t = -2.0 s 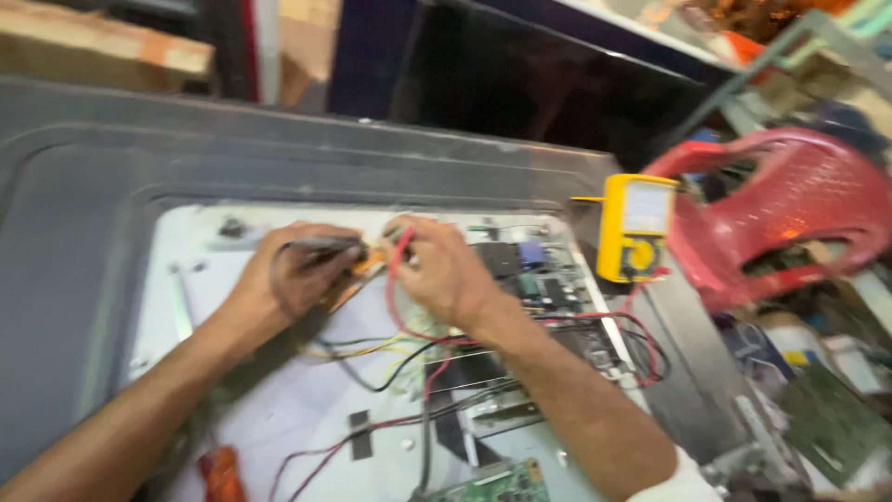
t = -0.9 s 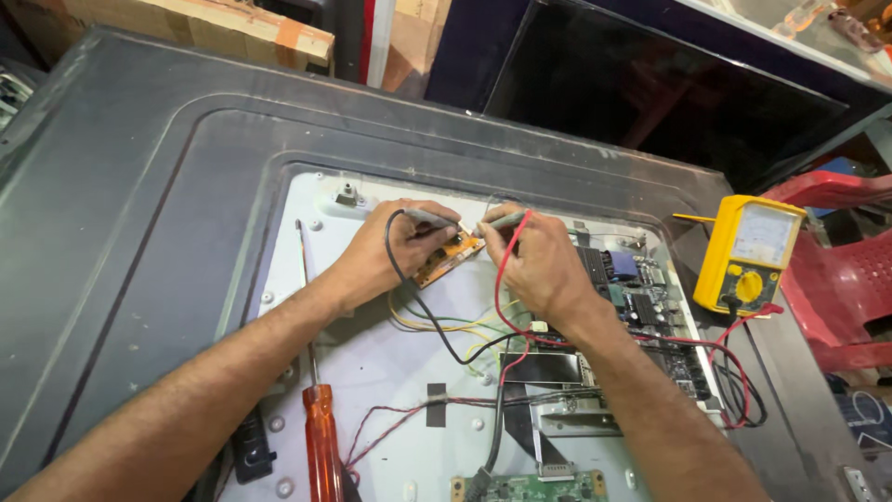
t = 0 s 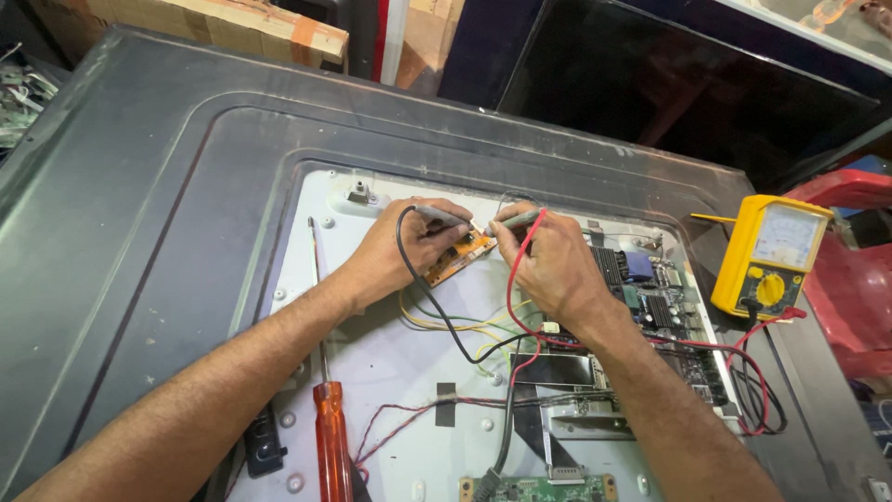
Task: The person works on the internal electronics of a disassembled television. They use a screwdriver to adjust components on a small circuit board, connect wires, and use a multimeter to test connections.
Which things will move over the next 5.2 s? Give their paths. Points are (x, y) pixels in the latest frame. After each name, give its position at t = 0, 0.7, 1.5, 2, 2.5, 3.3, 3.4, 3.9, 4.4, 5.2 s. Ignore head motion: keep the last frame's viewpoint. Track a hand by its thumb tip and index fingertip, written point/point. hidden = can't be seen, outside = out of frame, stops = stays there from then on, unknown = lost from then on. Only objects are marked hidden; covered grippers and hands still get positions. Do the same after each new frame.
grey multimeter probe with red lead: (517, 220) (530, 210) (527, 209) (550, 194) (577, 212) (445, 419) (443, 420) (426, 463) stops
grey multimeter probe with black lead: (442, 216) (432, 193) (421, 181) (420, 180) (526, 212) (437, 417) (428, 438) (450, 393) stops
left hand: (464, 231)/(468, 227) (460, 215)/(458, 221) (449, 206)/(447, 213) (448, 205)/(446, 212) (515, 256)/(493, 227) outside outside outside outside outside
right hand: (495, 228)/(499, 229) (507, 219)/(507, 220) (504, 211)/(500, 212) (521, 198)/(518, 199) (559, 218)/(547, 185) (487, 431)/(432, 422) (481, 431)/(421, 421) (510, 489)/(466, 484) outside outside

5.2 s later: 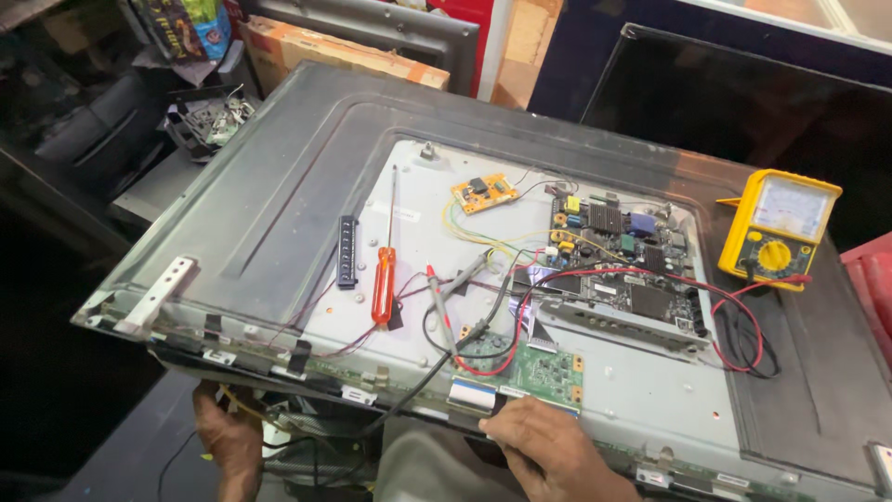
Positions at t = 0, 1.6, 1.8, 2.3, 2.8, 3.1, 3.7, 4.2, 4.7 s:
left hand: (248, 377)/(221, 372) (273, 393)/(257, 388) (386, 434)/(383, 419) unknown
right hand: (499, 443)/(488, 426) (475, 473)/(462, 454) (454, 496)/(438, 478) (508, 473)/(495, 448) (560, 442)/(552, 416) (594, 421)/(589, 400) (672, 377)/(678, 373) (554, 169)/(555, 165) (518, 184)/(514, 180)

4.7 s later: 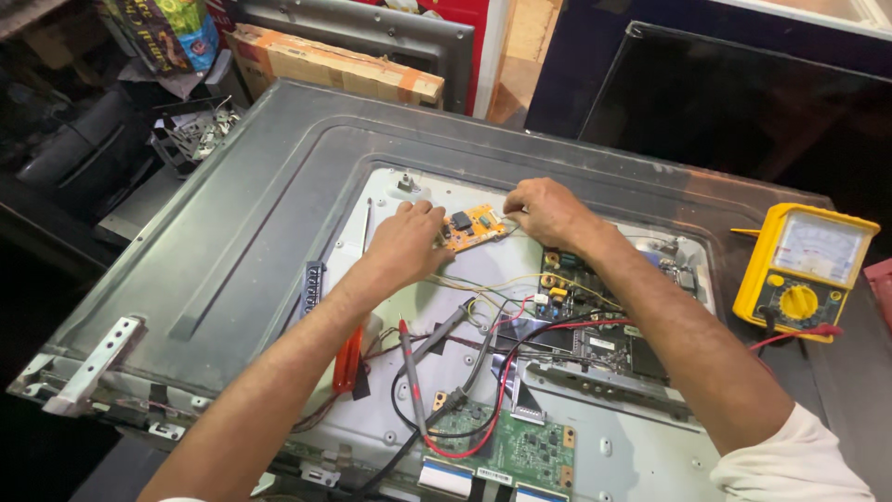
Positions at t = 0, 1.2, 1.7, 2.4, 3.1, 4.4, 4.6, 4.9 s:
small white wire connector: (506, 216) (505, 217) (506, 208) (525, 250) (527, 249) (537, 242) stops
left hand: (448, 257)/(437, 223) (448, 259)/(444, 221) (458, 248)/(449, 217) (518, 247)/(519, 250) (516, 247)/(518, 249) (539, 242)/(540, 238) (545, 246)/(544, 242) (537, 243)/(536, 241)
right hand: (507, 216)/(503, 211) (509, 219)/(507, 216) (516, 211)/(509, 205) (533, 261)/(532, 250) (537, 258)/(534, 254) (547, 252)/(549, 247) stops

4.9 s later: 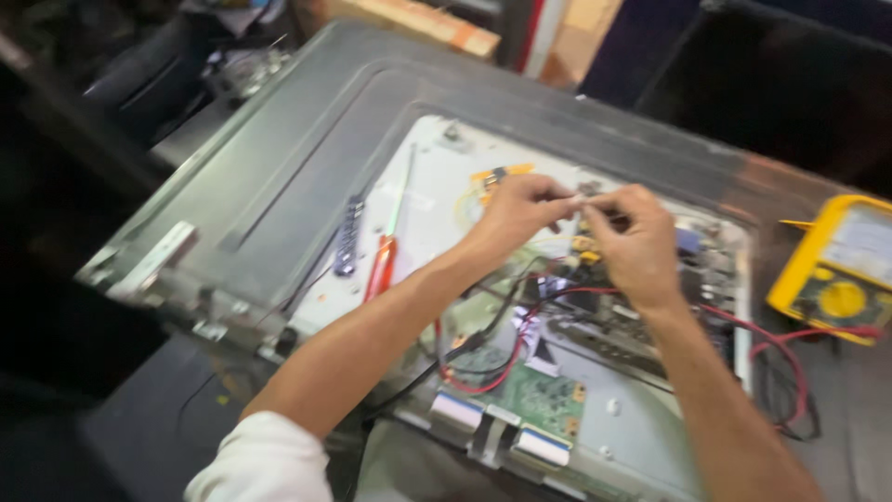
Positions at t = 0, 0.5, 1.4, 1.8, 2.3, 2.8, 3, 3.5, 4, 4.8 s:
left hand: (576, 205)/(575, 204) (570, 202)/(575, 204) (571, 202)/(578, 204) (573, 209)/(578, 204) (574, 212)/(578, 207) (581, 216)/(574, 209) (584, 217)/(576, 197) (582, 211)/(582, 213) (579, 221)/(585, 226) (580, 219)/(578, 223)

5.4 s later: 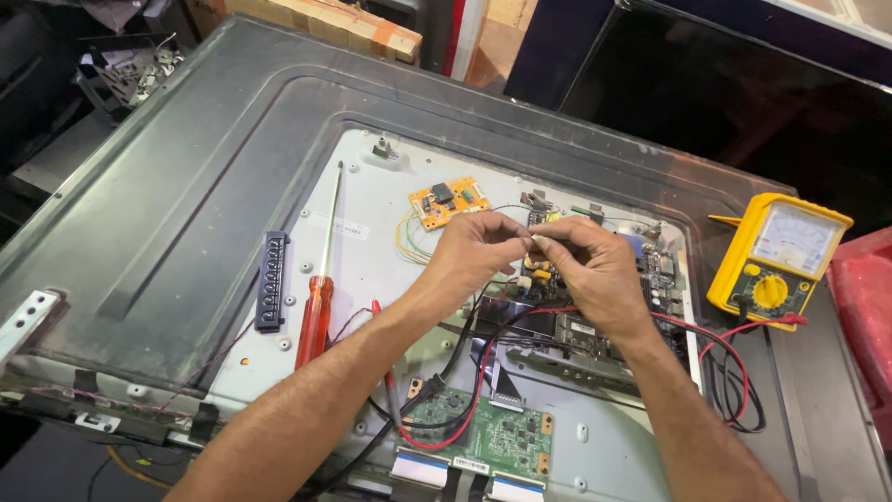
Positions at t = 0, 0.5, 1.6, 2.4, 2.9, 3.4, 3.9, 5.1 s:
small white wire connector: (532, 237) (529, 236) (533, 229) (531, 236) (532, 237) (532, 243) (538, 242) (547, 272)
left hand: (529, 241)/(534, 243) (525, 235)/(525, 238) (523, 229)/(528, 230) (519, 231)/(526, 217) (518, 232)/(526, 239) (523, 238)/(535, 231) (528, 251)/(539, 240) (542, 281)/(541, 279)
right hand: (541, 243)/(530, 234) (536, 245)/(544, 233) (542, 239)/(535, 220) (539, 239)/(537, 235) (543, 237)/(547, 229) (541, 245)/(540, 229) (540, 251)/(539, 239) (558, 301)/(557, 271)

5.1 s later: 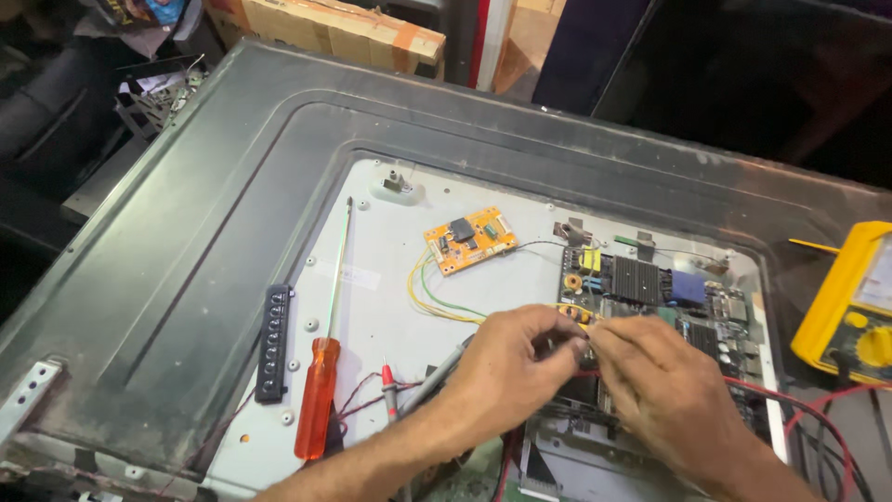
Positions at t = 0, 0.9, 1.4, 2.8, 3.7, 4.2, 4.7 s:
orange-handled screwdriver: (326, 346) (326, 346) (360, 309) (581, 158) (576, 165) (584, 166) (577, 147)
left hand: (578, 348)/(578, 341) (357, 271)/(327, 251) (342, 237)/(343, 209) (554, 187)/(541, 192) (552, 189)/(537, 195) (562, 191)/(562, 180) (560, 187)/(533, 188)
right hand: (599, 364)/(597, 331) (648, 454)/(645, 432) (560, 457)/(552, 409) (590, 35)/(627, 16) (581, 37)/(619, 25) outside/(622, 32) (709, 3)/(617, 29)

